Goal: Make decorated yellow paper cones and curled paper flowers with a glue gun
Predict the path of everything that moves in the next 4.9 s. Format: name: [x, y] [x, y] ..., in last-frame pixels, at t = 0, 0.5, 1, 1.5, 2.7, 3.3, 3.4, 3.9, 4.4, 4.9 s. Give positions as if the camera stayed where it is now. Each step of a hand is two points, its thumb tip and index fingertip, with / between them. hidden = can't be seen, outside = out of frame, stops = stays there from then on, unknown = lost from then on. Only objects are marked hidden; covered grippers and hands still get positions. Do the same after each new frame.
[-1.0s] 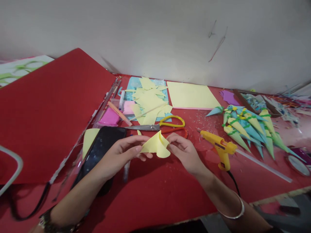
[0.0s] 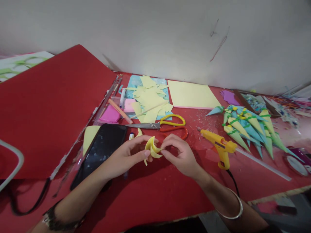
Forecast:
curled yellow paper petal cluster: [152, 148] [153, 147] [156, 151] [153, 144] [153, 146] [155, 151] [155, 151] [155, 154] [154, 155] [154, 158]
left hand: [155, 152]/[160, 145] [154, 152]/[159, 140] [154, 155]/[159, 145] [154, 150]/[159, 139] [155, 155]/[160, 144] [157, 161]/[162, 148] [156, 162]/[162, 148] [156, 164]/[162, 150] [155, 166]/[162, 151] [155, 170]/[163, 152]
right hand: [162, 150]/[161, 152] [162, 155]/[163, 157] [168, 152]/[167, 152] [158, 159]/[156, 156] [156, 159]/[155, 160] [155, 163]/[154, 163] [155, 162]/[153, 163] [154, 166]/[152, 167] [154, 168]/[152, 169] [154, 172]/[152, 172]

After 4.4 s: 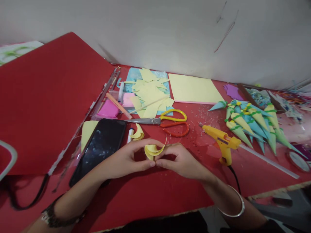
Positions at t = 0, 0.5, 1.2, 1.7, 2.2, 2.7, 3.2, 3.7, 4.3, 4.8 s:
left hand: [155, 163]/[162, 147] [155, 167]/[163, 148] [155, 169]/[164, 150] [155, 168]/[164, 151] [154, 164]/[164, 150] [156, 153]/[162, 148] [154, 150]/[160, 143] [152, 148]/[161, 146] stops
right hand: [154, 164]/[151, 165] [154, 168]/[152, 168] [153, 174]/[153, 171] [154, 169]/[151, 172] [154, 164]/[152, 168] [160, 150]/[160, 145] [162, 149]/[160, 149] [163, 149]/[160, 150] [161, 151]/[159, 153] [162, 151]/[158, 153]

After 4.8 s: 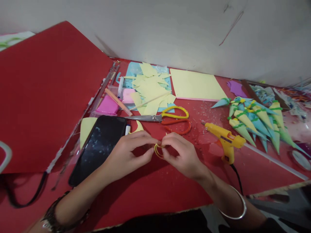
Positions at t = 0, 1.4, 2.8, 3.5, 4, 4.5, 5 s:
curled yellow paper petal cluster: [138, 127] [138, 127] [139, 131] [153, 132] [153, 134] [154, 133] [150, 131]
left hand: [152, 147]/[161, 146] [151, 146]/[155, 148] [136, 134]/[139, 118] [147, 138]/[148, 129] [150, 139]/[149, 134] [150, 139]/[150, 134] [147, 130]/[152, 122]
right hand: [163, 149]/[159, 151] [161, 150]/[160, 153] [170, 138]/[167, 128] [169, 139]/[160, 131] [165, 140]/[152, 136] [163, 141]/[152, 138] [171, 148]/[158, 138]

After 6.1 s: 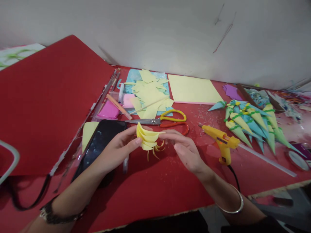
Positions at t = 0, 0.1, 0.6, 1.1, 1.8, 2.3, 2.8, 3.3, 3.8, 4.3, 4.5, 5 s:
curled yellow paper petal cluster: [156, 151] [156, 151] [156, 151] [156, 151] [156, 151] [157, 155] [155, 153] [156, 155] [156, 156] [156, 155] [151, 151] [146, 142]
curled yellow paper petal cluster: [147, 137] [147, 138] [152, 141] [154, 144] [168, 128] [175, 142] [164, 156] [163, 154] [162, 155] [163, 154] stops
left hand: [146, 140]/[152, 128] [144, 141]/[151, 127] [147, 137]/[156, 134] [147, 142]/[160, 135] [147, 142]/[152, 142] [152, 149]/[154, 150] [151, 145]/[155, 147] [152, 147]/[157, 149] [152, 148]/[157, 150] [151, 145]/[156, 148] [148, 141]/[153, 143] [137, 132]/[141, 135]
right hand: [173, 144]/[161, 137] [173, 144]/[161, 136] [165, 145]/[161, 138] [160, 147]/[159, 147] [177, 132]/[174, 131] [180, 138]/[180, 141] [167, 149]/[165, 153] [167, 148]/[164, 152] [167, 148]/[163, 152] [167, 147]/[163, 150] [167, 145]/[161, 147] [191, 168]/[187, 170]

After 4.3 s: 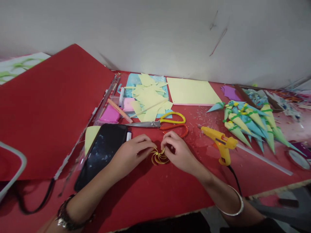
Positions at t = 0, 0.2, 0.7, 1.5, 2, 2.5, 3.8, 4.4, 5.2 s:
curled yellow paper petal cluster: [156, 157] [152, 153] [146, 145] [145, 146] [147, 146] [149, 148] stops
yellow hot glue gun: [221, 141] [221, 141] [221, 141] [227, 130] [187, 143] stops
left hand: [151, 147]/[157, 150] [148, 143]/[153, 145] [138, 135]/[142, 138] [138, 137]/[140, 141] [138, 140]/[142, 143] stops
right hand: [168, 149]/[163, 152] [167, 147]/[162, 150] [191, 170]/[187, 171] [221, 138]/[218, 140] [173, 151]/[174, 145] [174, 153]/[172, 149] [181, 151]/[179, 147] [182, 151]/[180, 150] [182, 152]/[180, 151]

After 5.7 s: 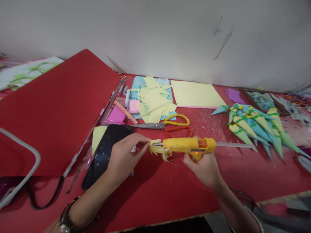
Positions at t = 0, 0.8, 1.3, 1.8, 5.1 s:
curled yellow paper petal cluster: [155, 148] [155, 147] [155, 146] [155, 146] [146, 146]
yellow hot glue gun: [191, 146] [192, 145] [191, 144] [192, 143] [224, 131]
left hand: [146, 142]/[150, 145] [146, 142]/[149, 144] [145, 141]/[148, 143] [145, 141]/[148, 144] [139, 137]/[142, 139]

